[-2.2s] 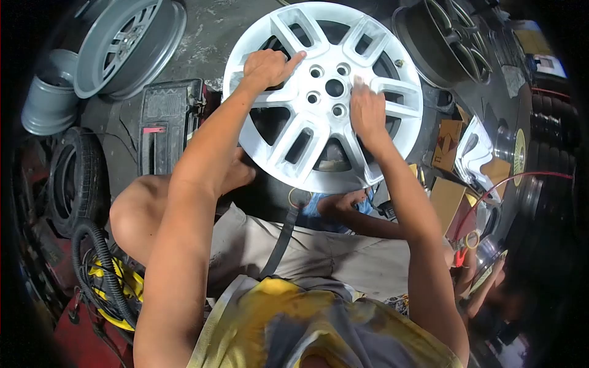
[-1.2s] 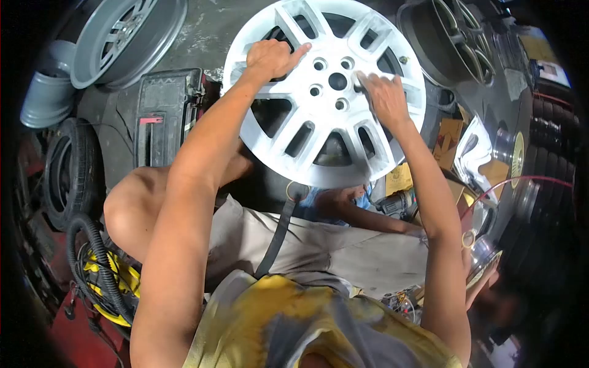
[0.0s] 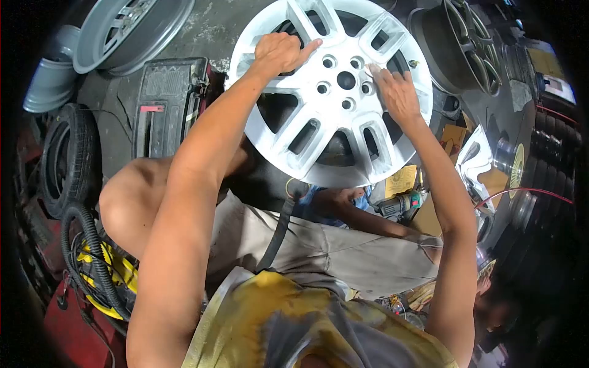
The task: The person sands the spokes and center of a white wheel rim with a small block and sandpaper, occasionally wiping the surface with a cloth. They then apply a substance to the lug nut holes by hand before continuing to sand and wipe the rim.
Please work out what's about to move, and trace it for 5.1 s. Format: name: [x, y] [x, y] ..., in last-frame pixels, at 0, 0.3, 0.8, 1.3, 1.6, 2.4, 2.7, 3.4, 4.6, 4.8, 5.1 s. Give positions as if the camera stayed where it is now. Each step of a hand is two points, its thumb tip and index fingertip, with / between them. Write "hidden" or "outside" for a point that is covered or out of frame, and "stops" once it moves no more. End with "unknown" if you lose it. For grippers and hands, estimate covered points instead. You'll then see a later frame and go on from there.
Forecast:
small piece of sandpaper: [370, 69] [353, 62] [355, 66] [368, 73] [363, 103] [361, 81] [350, 108] [347, 106] [339, 115] [323, 95] [316, 100]
right hand: [382, 82]/[370, 62] [352, 81]/[350, 63] [348, 74]/[354, 74] [375, 87]/[370, 72] [361, 115]/[363, 113] [357, 94]/[361, 82] [364, 121]/[357, 114] [351, 118]/[356, 119] [349, 130]/[339, 112] [338, 116]/[325, 99] [333, 111]/[321, 101]

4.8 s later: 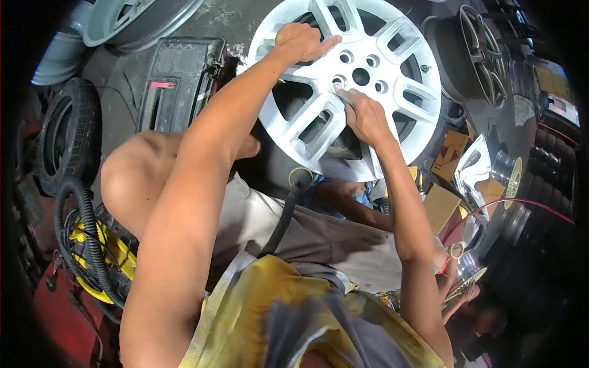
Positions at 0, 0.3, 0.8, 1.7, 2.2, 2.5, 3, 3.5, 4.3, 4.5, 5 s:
small piece of sandpaper: [338, 88] [332, 92] [342, 101] [308, 100] [329, 91] [345, 97] [332, 91] [355, 89] [356, 88] [354, 94] [345, 69]
left hand: [340, 41]/[306, 46] [339, 42]/[307, 48] [340, 41]/[306, 47] [340, 41]/[307, 50] [340, 41]/[308, 47] [339, 41]/[306, 49] [341, 39]/[304, 47] [339, 37]/[303, 46] [343, 60]/[303, 49] stops
right hand: [351, 110]/[340, 92] [348, 105]/[335, 94] [352, 107]/[347, 97] [320, 109]/[311, 101] [332, 99]/[329, 89] [347, 105]/[347, 97] [334, 97]/[331, 87] [358, 97]/[358, 89] [356, 102]/[359, 90] [354, 104]/[355, 93] [346, 83]/[346, 70]

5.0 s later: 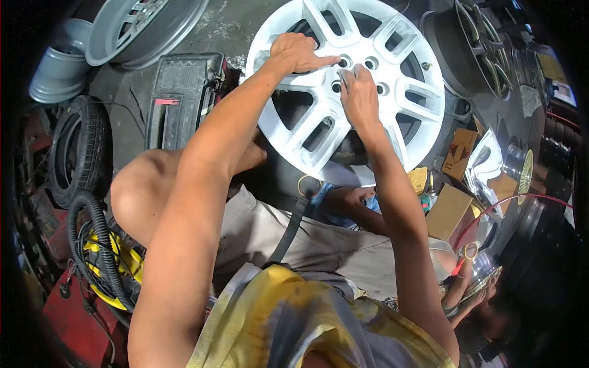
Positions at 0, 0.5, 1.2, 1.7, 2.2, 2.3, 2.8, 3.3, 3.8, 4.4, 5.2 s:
small piece of sandpaper: [343, 74] [374, 89] [368, 67] [379, 93] [367, 51] [335, 63] [332, 86] [329, 50] [330, 86] [325, 75] [413, 164]
left hand: [341, 65]/[302, 58] [341, 68]/[305, 62] [336, 46]/[301, 58] [335, 50]/[303, 61] [329, 40]/[303, 59] [330, 39]/[303, 57] [331, 39]/[303, 57] [328, 34]/[303, 55] [329, 34]/[306, 55] [332, 34]/[307, 53] [331, 56]/[311, 53]
right hand: [346, 88]/[344, 75] [372, 96]/[370, 86] [364, 79]/[360, 69] [377, 102]/[375, 92] [362, 54]/[364, 49] [340, 68]/[342, 65] [326, 88]/[328, 83] [330, 57]/[327, 50] [330, 99]/[329, 84] [321, 87]/[320, 74] [411, 168]/[409, 160]

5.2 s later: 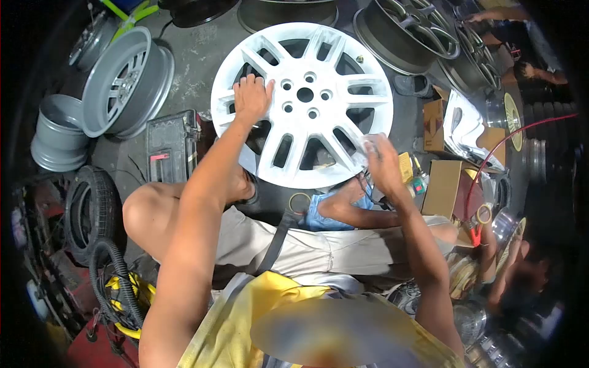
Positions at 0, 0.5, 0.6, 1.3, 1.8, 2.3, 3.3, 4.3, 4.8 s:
small piece of sandpaper: [368, 144] [390, 152] [392, 154] [392, 156] [392, 157] [357, 180] [340, 170] [368, 129] [236, 131]
left hand: [275, 85]/[260, 88] [309, 129]/[290, 107] [328, 146]/[310, 120] [341, 191]/[332, 165] [327, 202]/[322, 177] [350, 244]/[345, 240] [242, 83]/[230, 82] [220, 121]/[212, 131] [167, 69]/[169, 81]
right hand: [367, 148]/[364, 142] [394, 154]/[394, 147] [396, 158]/[397, 151] [398, 158]/[393, 152] [393, 161]/[397, 161] [360, 185]/[359, 176] [332, 201]/[340, 199] [361, 128]/[366, 124] [236, 133]/[234, 126]

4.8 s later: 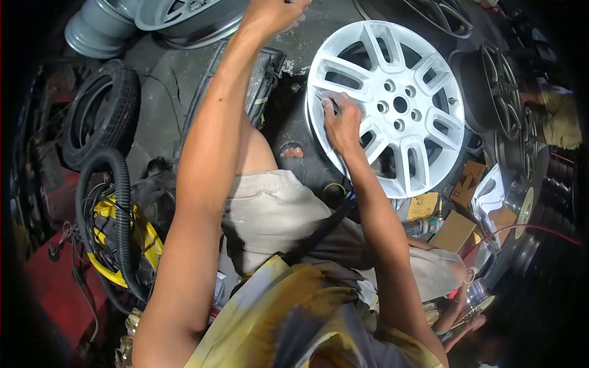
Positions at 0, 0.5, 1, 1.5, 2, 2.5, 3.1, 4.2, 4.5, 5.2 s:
white wheel rim: [397, 106] [397, 106] [397, 106] [397, 106] [397, 106] [397, 106] [397, 106] [400, 108] [410, 118] [404, 112]
small piece of sandpaper: [329, 102] [321, 96] [311, 88] [320, 95] [363, 109] [343, 126] [382, 190] [403, 206] [414, 198] [351, 162]
left hand: outside/[299, 12] outside/[301, 13] [327, 1]/[315, 15] outside/[308, 13] [315, 4]/[305, 17] [333, 10]/[319, 21] [329, 11]/[317, 23] [326, 180]/[344, 150] [376, 170]/[366, 169] [351, 73]/[341, 61]
right hand: [330, 104]/[330, 96] [319, 103]/[322, 91] [312, 95]/[311, 83] [323, 108]/[323, 96] [357, 116]/[359, 114] [330, 138]/[332, 141] [378, 191]/[381, 191] [400, 203]/[403, 199] [415, 202]/[417, 194] [348, 166]/[354, 164]

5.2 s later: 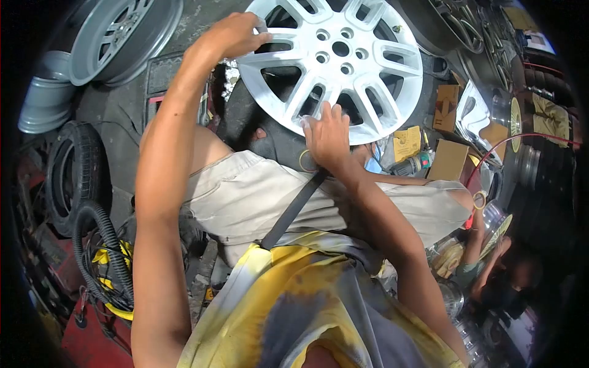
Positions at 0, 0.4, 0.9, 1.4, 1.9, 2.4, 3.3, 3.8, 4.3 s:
white wheel rim: [338, 52] [335, 51] [336, 51] [339, 53] [340, 57] [330, 58] [323, 57] stops
small piece of sandpaper: [306, 121] [304, 117] [321, 127] [386, 87] [355, 113] [311, 85] [316, 86] [314, 82] [310, 82]
left hand: [268, 36]/[257, 30] [271, 36]/[257, 30] [266, 38]/[252, 34] [267, 78]/[258, 85] [254, 21]/[242, 20] outside outside outside outside
right hand: [305, 127]/[311, 122] [303, 124]/[306, 120] [322, 123]/[324, 121] [386, 84]/[383, 88] [356, 109]/[349, 115] [319, 89]/[313, 83] [326, 92]/[315, 88] [326, 96]/[319, 86] [321, 92]/[312, 82]

